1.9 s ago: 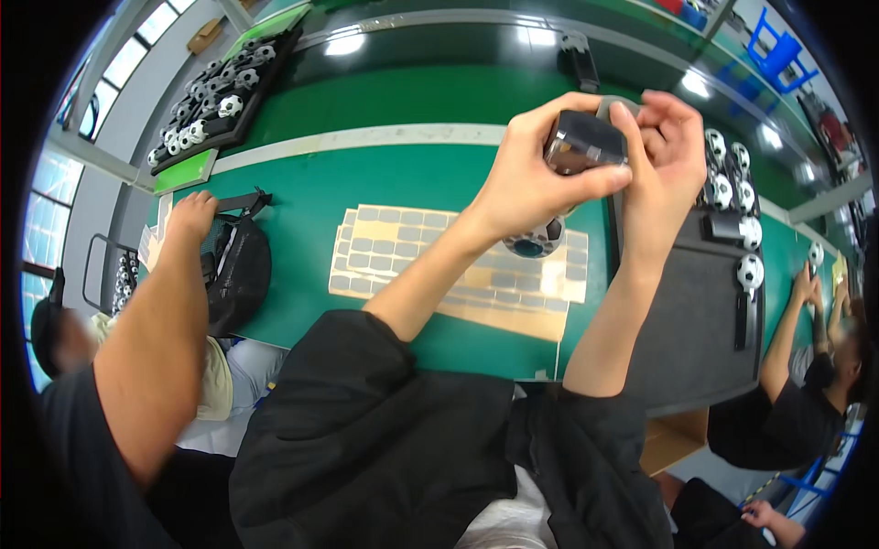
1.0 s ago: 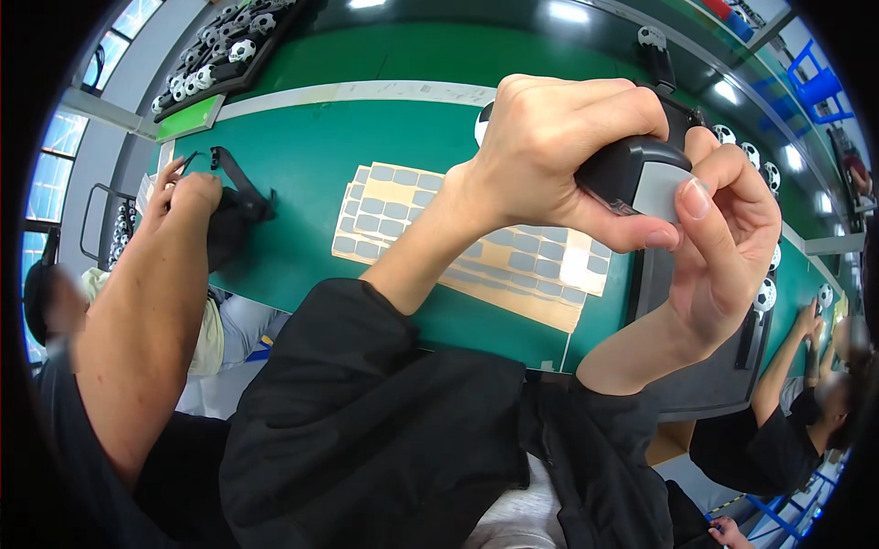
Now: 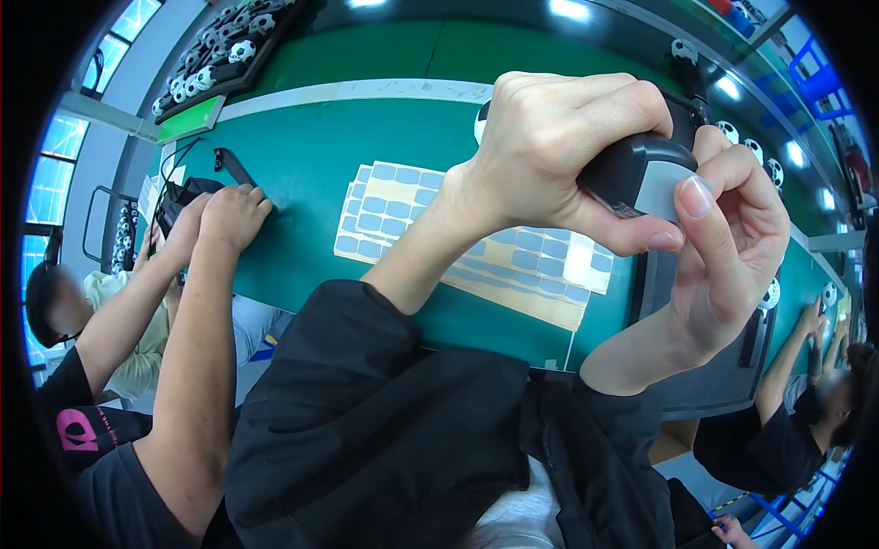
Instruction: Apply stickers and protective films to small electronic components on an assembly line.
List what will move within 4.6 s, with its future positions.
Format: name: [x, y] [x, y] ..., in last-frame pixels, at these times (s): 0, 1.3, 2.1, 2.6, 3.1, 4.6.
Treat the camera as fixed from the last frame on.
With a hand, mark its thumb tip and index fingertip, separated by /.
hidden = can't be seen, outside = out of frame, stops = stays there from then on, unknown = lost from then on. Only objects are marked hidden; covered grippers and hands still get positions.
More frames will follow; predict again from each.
black handheld device with soccer-ball head: [624, 173] [599, 10] [690, 59] stops
black handheld device with soccer-ball head: [793, 198] [793, 198] [793, 198] [776, 188] [680, 182] [506, 131]
gray protective film sticker: hidden hidden hidden [614, 218] [748, 153] [585, 150]
left hand: [666, 252]/[654, 136] [591, 29]/[590, 13] [732, 139]/[752, 141] [679, 115]/[694, 100] [685, 95]/[672, 67] [603, 237]/[570, 88]
right hand: [692, 201]/[684, 201] [599, 227]/[609, 216] [613, 228]/[620, 230] [618, 225]/[626, 224] [768, 177]/[773, 182] [636, 142]/[614, 151]

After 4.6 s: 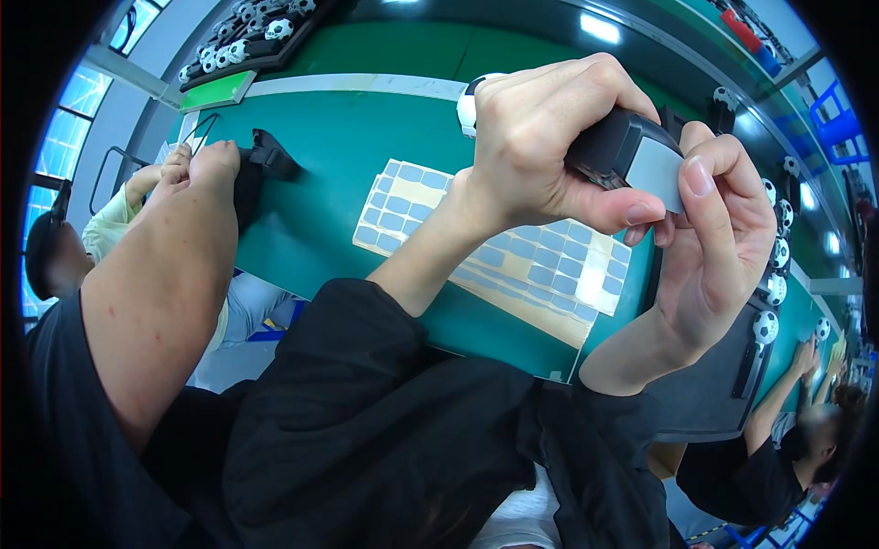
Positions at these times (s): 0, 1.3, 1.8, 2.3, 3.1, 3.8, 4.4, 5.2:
black handheld device with soccer-ball head: [604, 145] [588, 128] [625, 58] [591, 22] [688, 72] [748, 121] stops
black handheld device with soccer-ball head: [751, 182] [751, 182] [751, 182] [751, 182] [704, 130] [624, 123] [611, 135] [616, 143]
gray protective film sticker: [657, 173] [639, 146] hidden hidden hidden hidden hidden hidden
gray protective film sticker: hidden hidden hidden hidden [657, 246] [736, 110] [649, 133] [647, 138]
left hand: [662, 250]/[641, 115] [665, 166]/[636, 111] [690, 95]/[675, 68] [676, 79]/[672, 60] [748, 102]/[743, 106] [686, 157]/[671, 91] [659, 197]/[635, 101] [658, 195]/[638, 104]
right hand: [699, 174]/[679, 178] [680, 150]/[684, 154] [608, 242]/[617, 233] [604, 233]/[622, 222] [655, 248]/[665, 253] [749, 120]/[745, 132] [672, 140]/[663, 146] [671, 147]/[662, 149]

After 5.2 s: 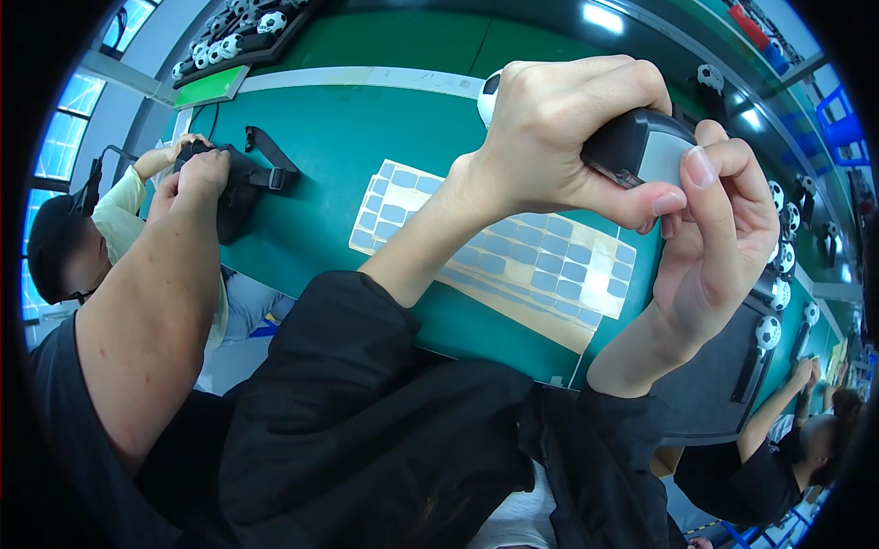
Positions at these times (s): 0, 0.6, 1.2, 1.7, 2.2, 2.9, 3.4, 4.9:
black handheld device with soccer-ball head: [625, 147] [624, 160] [683, 169] [618, 35] [650, 48] stops
black handheld device with soccer-ball head: [792, 254] [792, 254] [792, 254] [792, 254] [792, 254] [792, 254] [802, 236] [478, 158]
gray protective film sticker: [666, 161] [653, 168] [724, 190] hidden hidden hidden hidden hidden
left hand: [674, 223]/[656, 115] [661, 216]/[634, 121] [728, 260]/[696, 167] [636, 56]/[643, 39] [702, 139]/[710, 128] [768, 198]/[784, 196] [764, 167]/[780, 170] [635, 230]/[593, 114]
right hand: [693, 174]/[683, 174] [662, 175]/[671, 170] [741, 204]/[734, 150] [797, 157]/[798, 149] [632, 253]/[638, 244] [611, 254]/[632, 235] [625, 260]/[640, 241] [649, 182]/[645, 198]

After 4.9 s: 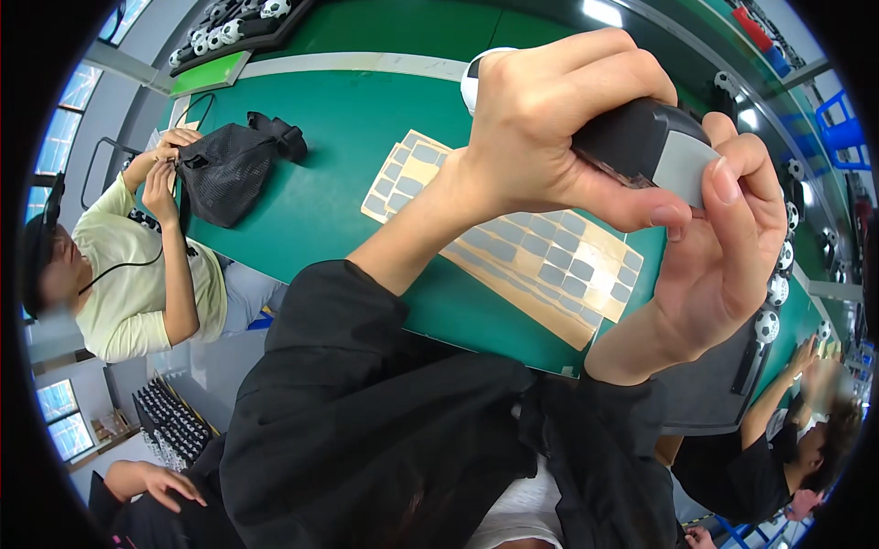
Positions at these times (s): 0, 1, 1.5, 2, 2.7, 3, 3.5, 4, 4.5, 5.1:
black handheld device with soccer-ball head: [625, 140] [640, 141] [649, 140] [633, 118] [576, 192] [636, 174] [634, 16] [675, 46] [716, 84] [716, 84]
black handheld device with soccer-ball head: [776, 290] [776, 290] [776, 290] [776, 290] [776, 290] [776, 290] [776, 290] [776, 290] [787, 278] [751, 213]
gray protective film sticker: [684, 167] [681, 169] [680, 169] [647, 140] [659, 148] [670, 143] hidden hidden hidden hidden
left hand: [688, 223]/[657, 114] [681, 251]/[647, 111] [680, 228]/[650, 109] [661, 166]/[649, 106] [670, 207]/[626, 164] [681, 198]/[647, 162] [641, 42]/[638, 23] [650, 105]/[667, 96] [769, 281]/[775, 259] [773, 191]/[755, 168]
right hand: [714, 181]/[708, 195] [713, 183]/[705, 186] [707, 179]/[705, 186] [692, 144]/[702, 135] [696, 172]/[685, 152] [710, 146]/[694, 143] [781, 119]/[771, 114] [647, 231]/[648, 229] [607, 281]/[628, 259] [593, 296]/[609, 296]

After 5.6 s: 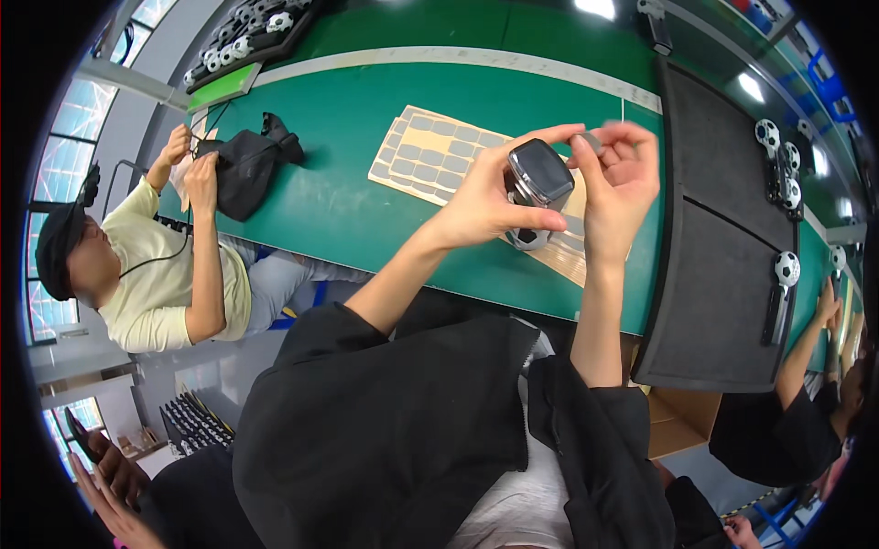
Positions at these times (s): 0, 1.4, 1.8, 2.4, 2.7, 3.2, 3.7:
black handheld device with soccer-ball head: [537, 185] [570, 252] [569, 253] [569, 251] [568, 251] [569, 239] [560, 235]
gray protective film sticker: [588, 141] [592, 268] [592, 268] [587, 262] [583, 263] [579, 247] [576, 242]
left hand: [565, 230]/[572, 133] [597, 319]/[599, 235] unknown
right hand: [572, 137]/[592, 141] [597, 265]/[610, 272] [596, 264]/[610, 273] [590, 261]/[606, 273] [585, 262]/[606, 272] [594, 242]/[621, 220] [592, 270]/[600, 235]

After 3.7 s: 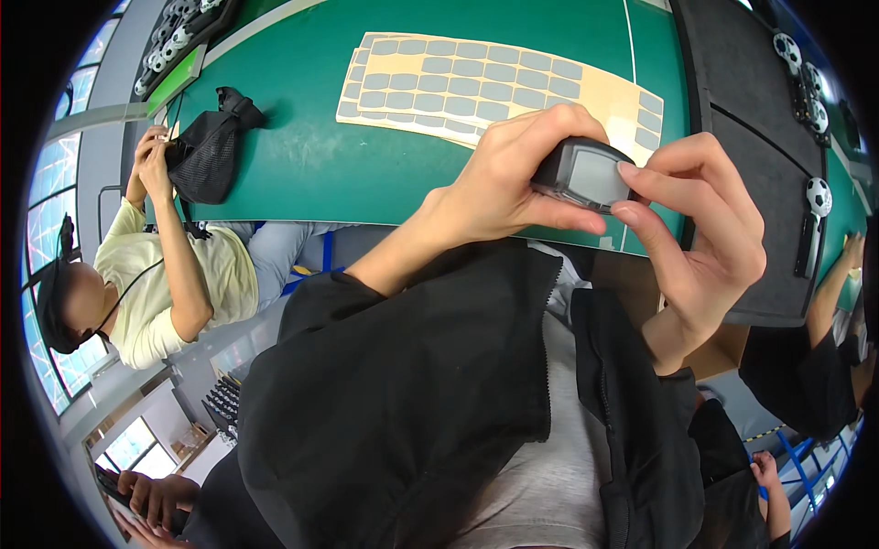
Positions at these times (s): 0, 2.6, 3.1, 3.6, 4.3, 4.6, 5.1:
black handheld device with soccer-ball head: [574, 172] [395, 297] [392, 295] [384, 276] hidden outside hidden
black handheld device with soccer-ball head: [793, 70] [793, 70] [793, 70] [793, 70] [793, 70] [793, 70] [795, 45]
gray protective film sticker: [597, 177] hidden [518, 254] [504, 239] hidden hidden hidden
left hand: [605, 221]/[595, 150] [535, 317]/[519, 181] [540, 306]/[521, 176] [515, 291]/[505, 157] unknown

